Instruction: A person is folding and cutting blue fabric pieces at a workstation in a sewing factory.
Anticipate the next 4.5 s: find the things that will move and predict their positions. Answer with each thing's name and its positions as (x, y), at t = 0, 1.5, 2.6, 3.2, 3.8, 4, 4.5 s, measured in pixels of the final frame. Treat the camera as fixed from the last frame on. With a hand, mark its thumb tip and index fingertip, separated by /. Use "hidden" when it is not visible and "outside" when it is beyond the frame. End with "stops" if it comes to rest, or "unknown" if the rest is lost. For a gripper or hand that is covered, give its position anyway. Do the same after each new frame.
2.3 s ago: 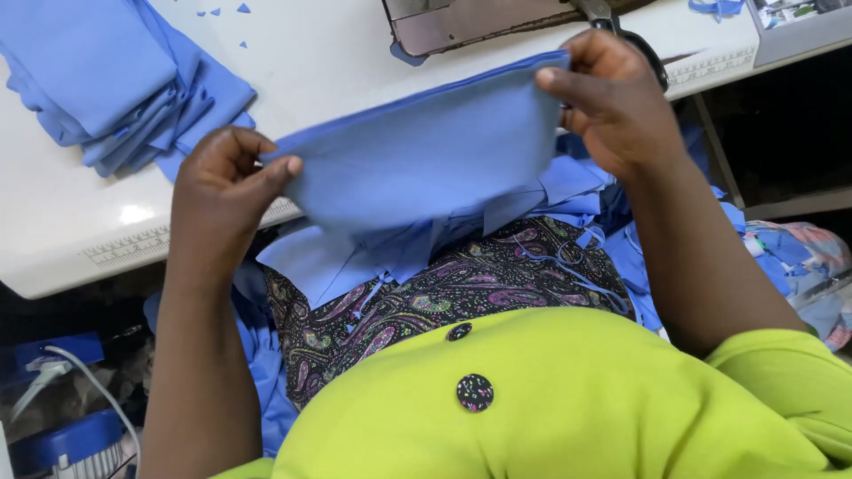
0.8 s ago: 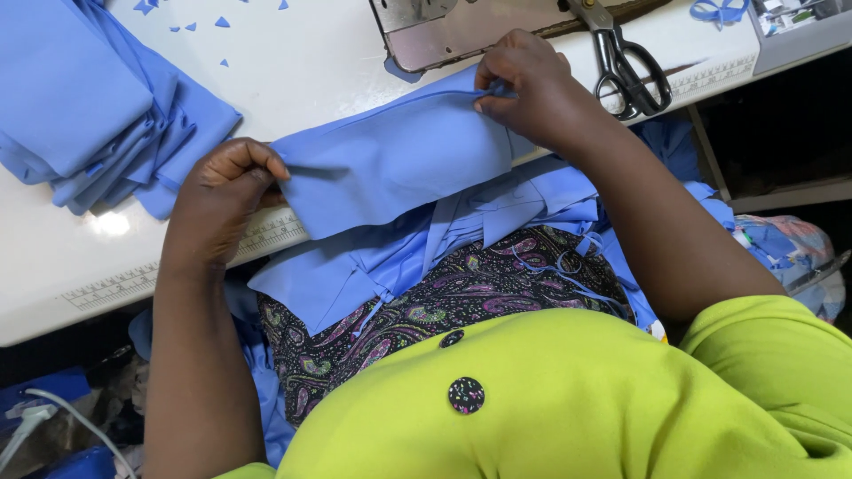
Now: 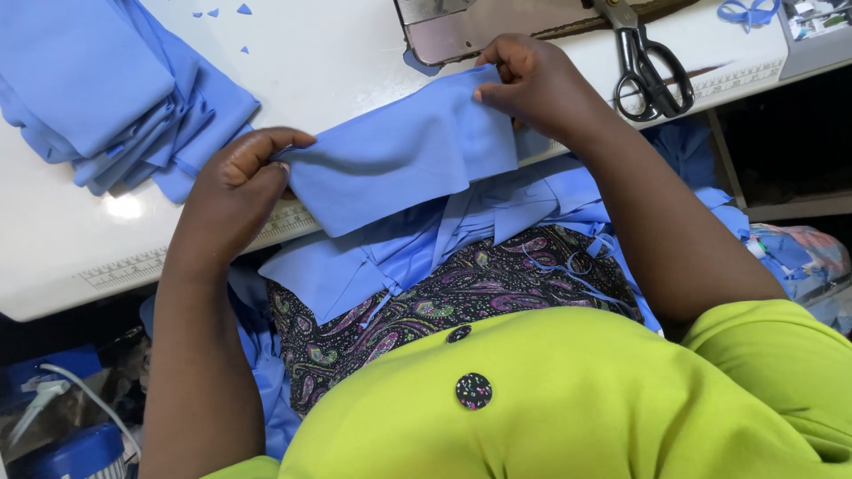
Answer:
blue fabric piece: (397, 153) (419, 254) (411, 123) (405, 112) (403, 122) (411, 122) (410, 116)
left hand: (278, 172)/(312, 145) (258, 322)/(243, 309) (336, 146)/(342, 118) (340, 153)/(325, 99) (340, 156)/(325, 101) (340, 156)/(326, 102) (307, 179)/(309, 157)
right hand: (478, 93)/(476, 77) (588, 221)/(583, 203) (455, 143)/(455, 76) (465, 112)/(447, 111) (420, 172)/(418, 97) (484, 118)/(508, 53) (527, 87)/(540, 90)

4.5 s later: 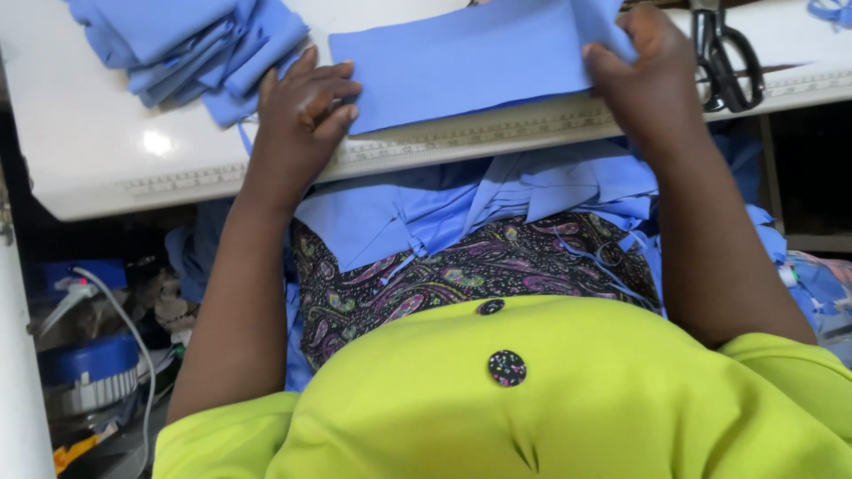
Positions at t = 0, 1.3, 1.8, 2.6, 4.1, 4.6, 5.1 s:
blue fabric piece: (469, 63) (481, 85) (486, 80) (487, 69) (414, 87) (402, 95) (404, 91)
black-handled scissors: (712, 33) (712, 33) (712, 33) (712, 33) (555, 138) (535, 120) (521, 108)
left hand: (353, 113)/(359, 92) (361, 136)/(366, 138) (367, 132)/(369, 126) (538, 114)/(563, 110) (470, 118)/(474, 100) stops
right hand: (595, 48)/(609, 53) (572, 96)/(601, 38) (581, 91)/(633, 11) (588, 110)/(597, 87) (548, 208)/(597, 201) (522, 191)/(576, 181) (526, 165)/(567, 175)

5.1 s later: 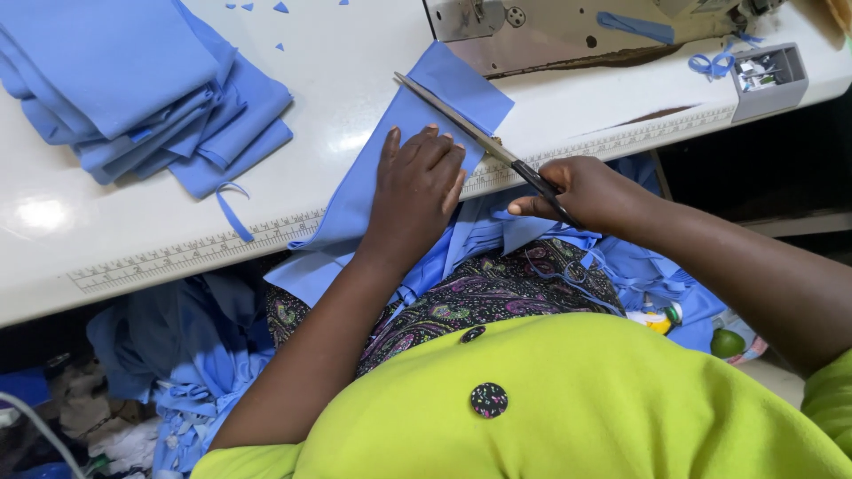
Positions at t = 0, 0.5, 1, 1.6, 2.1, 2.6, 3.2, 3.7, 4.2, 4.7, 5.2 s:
blue fabric piece: (399, 149) (402, 176) (411, 165) (439, 107) (422, 131) (414, 122) (408, 129) (412, 137) (410, 134) (408, 134) (401, 134)
black-handled scissors: (506, 157) (660, 188) (641, 193) (620, 192) (624, 211) (586, 183) (576, 182) (541, 167) (507, 138) (519, 138) (467, 116)
left hand: (464, 171)/(462, 153) (448, 126)/(440, 98) (420, 81)/(394, 69) (484, 215)/(474, 175) (472, 172)/(416, 113) (500, 173)/(426, 87) (426, 130)/(360, 68) (442, 149)/(365, 83) (442, 149)/(374, 82) (441, 149)/(365, 80) (441, 146)/(364, 80)
right hand: (516, 206)/(554, 211) (657, 225)/(623, 250) (634, 247)/(619, 263) (620, 252)/(611, 271) (647, 252)/(676, 275) (595, 257)/(638, 232) (578, 251)/(626, 232) (553, 224)/(608, 209) (512, 194)/(558, 185) (527, 204)/(575, 181) (475, 172)/(527, 159)

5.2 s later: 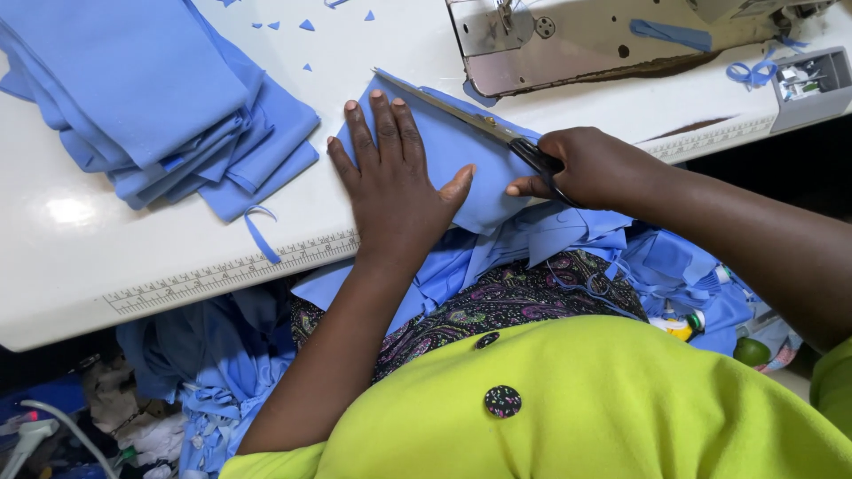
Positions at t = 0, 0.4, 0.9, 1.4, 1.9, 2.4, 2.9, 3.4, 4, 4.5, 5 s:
blue fabric piece: (433, 153) (442, 157) (466, 161) (478, 177) (549, 229) (542, 302) (355, 129) hidden hidden hidden hidden
black-handled scissors: (499, 133) (497, 134) (729, 230) (627, 216) (609, 212) (592, 233) (617, 218) (647, 174) (652, 130) (656, 95) (656, 95)
long blue fabric strip: hidden hidden hidden hidden hidden hidden hidden hidden (459, 270) (476, 298) (475, 170)
left hand: (473, 165)/(396, 99) (476, 170)/(403, 103) (463, 137)/(405, 90) (435, 124)/(417, 124) (529, 189)/(519, 183) (548, 259)/(540, 249) (378, 125)/(362, 100) (379, 232)/(385, 228) (463, 291)/(458, 282) (429, 288)/(421, 284) (293, 215)/(278, 194)
right hand: (507, 192)/(562, 180) (513, 197)/(569, 183) (736, 240)/(710, 271) (641, 298)/(669, 299) (643, 298)/(697, 276) (642, 311)/(686, 288) (641, 311)/(661, 302) (677, 251)/(676, 248) (625, 186)/(628, 166) (557, 269)/(540, 264) (597, 186)/(619, 156)

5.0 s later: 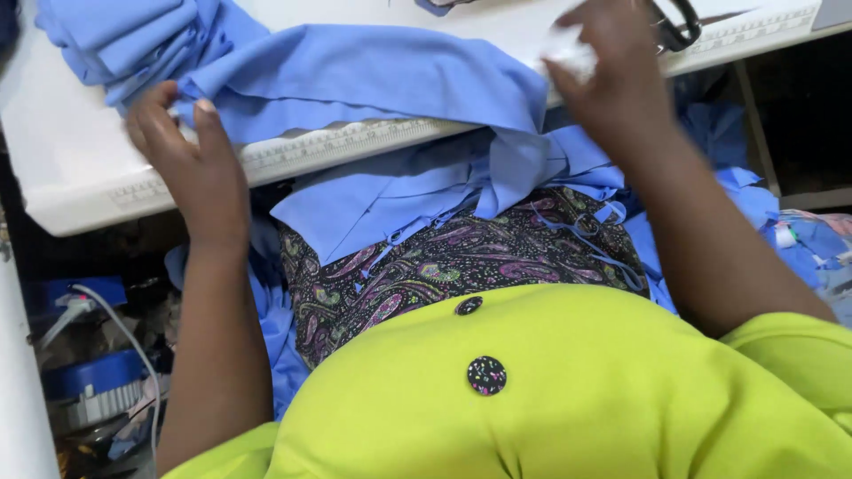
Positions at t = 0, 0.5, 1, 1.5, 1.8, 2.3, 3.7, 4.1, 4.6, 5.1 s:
long blue fabric strip: (386, 77) (392, 94) (426, 127) (369, 113) (294, 106) (283, 81) (423, 63) (424, 72) (418, 79) (445, 108)
left hand: (201, 110)/(184, 89) (334, 113)/(333, 80) (317, 115)/(327, 82) (103, 96)/(92, 94) outside outside (333, 48)/(337, 45) (349, 74)/(358, 65) (319, 85)/(304, 78) (294, 97)/(289, 86)
right hand: (519, 92)/(536, 55) (526, 127)/(526, 125) (570, 170)/(568, 159) (665, 91)/(655, 87) (549, 9)/outside (459, 100)/(462, 35) (503, 53)/outside (451, 64)/(451, 43) (475, 72)/(479, 61) (534, 63)/(535, 17)

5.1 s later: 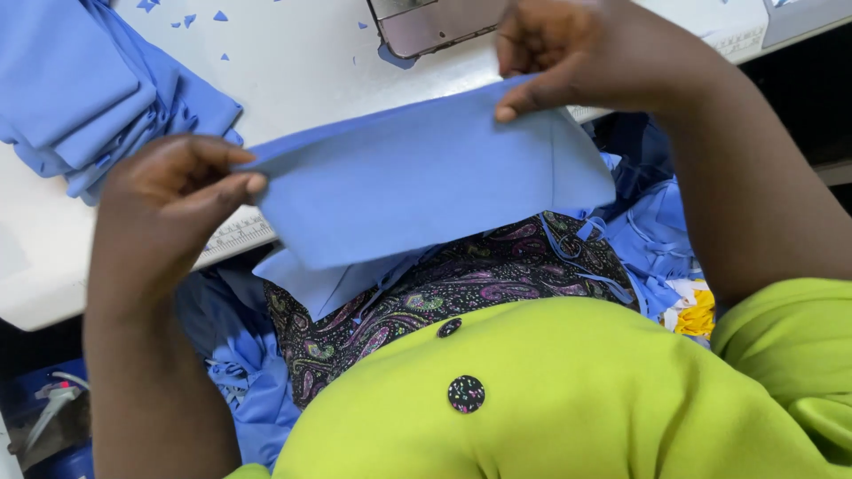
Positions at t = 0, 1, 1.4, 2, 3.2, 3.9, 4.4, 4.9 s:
long blue fabric strip: (419, 173) (392, 110) (377, 124) (386, 124) (401, 124) (404, 124) (405, 120) (430, 113)
left hand: (262, 180)/(255, 168) (299, 150)/(294, 135) (295, 175)/(290, 155) (295, 183)/(291, 163) (312, 179)/(304, 151) (310, 186)/(301, 158) (314, 180)/(306, 153) (351, 156)/(351, 142)
right hand: (504, 120)/(500, 74) (452, 153)/(451, 74) (450, 171)/(447, 75) (473, 84)/(511, 62) (458, 183)/(456, 83) (485, 172)/(490, 74) (495, 165)/(494, 65) (496, 166)/(491, 109)

